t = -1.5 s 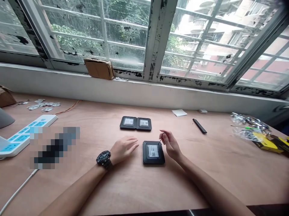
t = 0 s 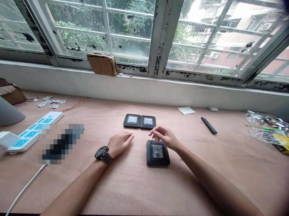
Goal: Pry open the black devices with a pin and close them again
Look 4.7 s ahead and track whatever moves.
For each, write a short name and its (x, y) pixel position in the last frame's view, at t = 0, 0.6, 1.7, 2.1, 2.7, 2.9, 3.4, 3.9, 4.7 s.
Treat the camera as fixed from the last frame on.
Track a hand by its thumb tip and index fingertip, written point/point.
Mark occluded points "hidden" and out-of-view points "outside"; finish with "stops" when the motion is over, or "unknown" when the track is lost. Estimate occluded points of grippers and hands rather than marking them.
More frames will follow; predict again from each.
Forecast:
black square device: (158, 154) (159, 153) (112, 127) (120, 119) (137, 121) stops
black square device: (148, 122) (148, 122) (148, 122) (157, 145) (159, 152) (159, 151) (160, 154) (162, 157) (162, 155)
black square device: (132, 121) (132, 121) (132, 121) (132, 121) (153, 124) stops
small red-handled pin tool: (153, 138) (181, 136) (181, 142) (181, 142) (181, 142) (181, 142) (175, 137) (177, 143) (171, 139)
left hand: (133, 136)/(134, 135) (141, 153)/(157, 147) (121, 131)/(121, 123) (130, 127)/(130, 117) (149, 131)/(149, 121) (149, 136)/(149, 128) (156, 159)/(152, 140) (156, 163)/(155, 144) (157, 161)/(154, 143)
right hand: (154, 132)/(153, 134) (176, 136)/(176, 136) (148, 134)/(147, 124) (161, 164)/(156, 150) (170, 163)/(163, 152) (178, 144)/(172, 138) (175, 139)/(174, 139) (183, 137)/(178, 134) (173, 137)/(168, 133)

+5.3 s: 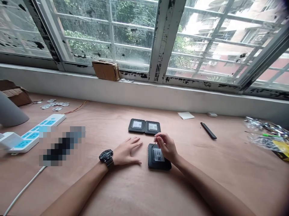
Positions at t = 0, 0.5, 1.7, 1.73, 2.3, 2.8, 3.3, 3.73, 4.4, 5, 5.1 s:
black square device: (159, 157) (159, 157) (159, 154) (159, 154) (156, 155) (157, 155) (148, 154) (144, 153) stops
small red-handled pin tool: (155, 142) (153, 141) (182, 142) stops
black device lid with label: hidden hidden (158, 153) (158, 153) (157, 154) (157, 154) (162, 148) (167, 157) stops
left hand: (141, 165)/(143, 143) (142, 163)/(144, 144) (153, 168)/(154, 139) (153, 168)/(154, 140) (151, 170)/(152, 138) (151, 170)/(152, 138) (151, 172)/(147, 140) (141, 166)/(138, 144) (132, 170)/(134, 146) stops
right hand: (158, 138)/(155, 137) (156, 138)/(151, 135) (161, 150)/(163, 145) (160, 150)/(163, 145) (156, 155)/(161, 146) (156, 155)/(161, 146) (163, 144)/(164, 142) (178, 151)/(175, 154) (178, 159)/(173, 142) (178, 176)/(172, 141) (178, 177)/(171, 141)

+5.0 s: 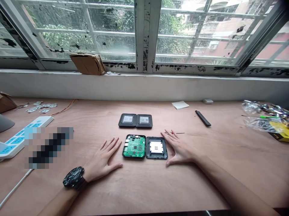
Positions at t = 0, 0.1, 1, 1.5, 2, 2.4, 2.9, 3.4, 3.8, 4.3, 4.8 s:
black square device: (134, 147) (134, 147) (145, 147) (140, 149) (139, 148) (139, 149) (140, 150) (143, 147) (144, 146) (143, 145) (147, 147)
small red-handled pin tool: (178, 133) (178, 133) (178, 133) (178, 133) (178, 133) (178, 133) (178, 133) (178, 133) (178, 133) (173, 133) (166, 132)
black device lid with label: (157, 148) (157, 148) (171, 141) (142, 146) (141, 147) (141, 148) (142, 149) (145, 146) (145, 145) hidden hidden
left hand: (121, 164)/(122, 142) (121, 165)/(122, 141) (133, 160)/(137, 133) (124, 139)/(126, 132) (125, 139)/(127, 133) (124, 139)/(127, 133) (125, 139)/(127, 133) (138, 160)/(143, 152) (137, 162)/(150, 156) (132, 149)/(138, 144) (140, 159)/(142, 141)
right hand: (168, 167)/(163, 133) (169, 167)/(162, 133) (175, 145)/(173, 122) (134, 159)/(133, 134) (133, 162)/(133, 139) (136, 166)/(133, 137) (134, 163)/(132, 140) (149, 163)/(148, 134) (148, 163)/(145, 138) (165, 133)/(161, 128) (171, 127)/(169, 125)

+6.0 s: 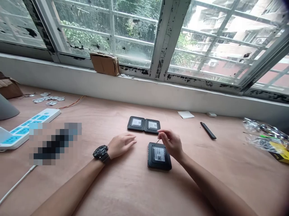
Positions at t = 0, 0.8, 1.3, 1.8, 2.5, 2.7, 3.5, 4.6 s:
black square device: (136, 124) (136, 124) (136, 124) (136, 124) (136, 124) (136, 124) (150, 125) (149, 124)
black square device: (159, 156) (159, 156) (161, 155) (153, 153) (118, 122) (122, 121) (134, 122) (133, 122)
black square device: (152, 126) (152, 126) (152, 126) (152, 126) (155, 130) (158, 142) (156, 155) (158, 154)
small red-handled pin tool: (159, 139) (160, 141) (186, 142) (188, 143) (191, 145) (191, 145) (191, 145) (183, 134)
left hand: (136, 141)/(137, 138) (136, 143)/(138, 141) (139, 159)/(154, 153) (160, 170)/(164, 153) (125, 129)/(125, 119) (128, 129)/(131, 121) (142, 131)/(145, 125) (153, 163)/(152, 142)
right hand: (162, 133)/(159, 132) (159, 137)/(157, 137) (177, 140)/(178, 140) (173, 145)/(171, 141) (156, 139)/(153, 133) (162, 156)/(157, 148) (172, 143)/(168, 140) (179, 137)/(178, 135)

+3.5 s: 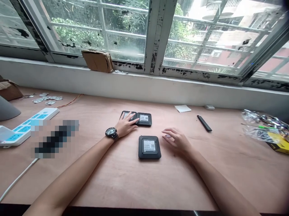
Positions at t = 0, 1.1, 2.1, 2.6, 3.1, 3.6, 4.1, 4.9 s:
small red-handled pin tool: (168, 136) (169, 127) (159, 134) (149, 133) (146, 132) (172, 128) (177, 134) (177, 134)
left hand: (137, 126)/(139, 120) (146, 155)/(146, 135) (146, 166)/(147, 136) (137, 159)/(140, 133) (137, 159)/(141, 133) (139, 160)/(141, 133) (146, 162)/(146, 133) (145, 160)/(145, 133)
right hand: (165, 136)/(162, 133) (171, 130)/(171, 128) (164, 131)/(159, 127) (152, 128)/(151, 129) (149, 128)/(145, 123) (169, 129)/(166, 127) (156, 142)/(156, 138) (145, 142)/(155, 138)

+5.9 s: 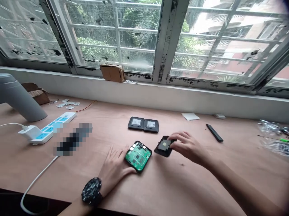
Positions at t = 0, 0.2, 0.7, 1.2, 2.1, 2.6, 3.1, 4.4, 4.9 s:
black square device: (138, 156) (142, 153) (143, 147) (142, 148) (156, 152) (152, 153) (152, 153) (157, 152) (157, 153)
black device lid with label: (165, 146) (167, 152) (166, 151) (165, 151) (184, 149) (154, 151) (152, 152) (157, 151) (157, 152)
left hand: (137, 171)/(131, 144) (141, 166)/(138, 143) (138, 159)/(137, 140) (128, 160)/(131, 140) (144, 163)/(149, 139) (137, 144)/(139, 137) (137, 145)/(139, 139) (143, 166)/(152, 163) (144, 165)/(152, 162)
right hand: (173, 147)/(169, 149) (180, 152)/(175, 154) (178, 153)/(173, 154) (175, 171)/(173, 140) (190, 145)/(185, 130) (148, 164)/(146, 138) (146, 166)/(145, 142) (162, 168)/(159, 145) (161, 169)/(160, 145)

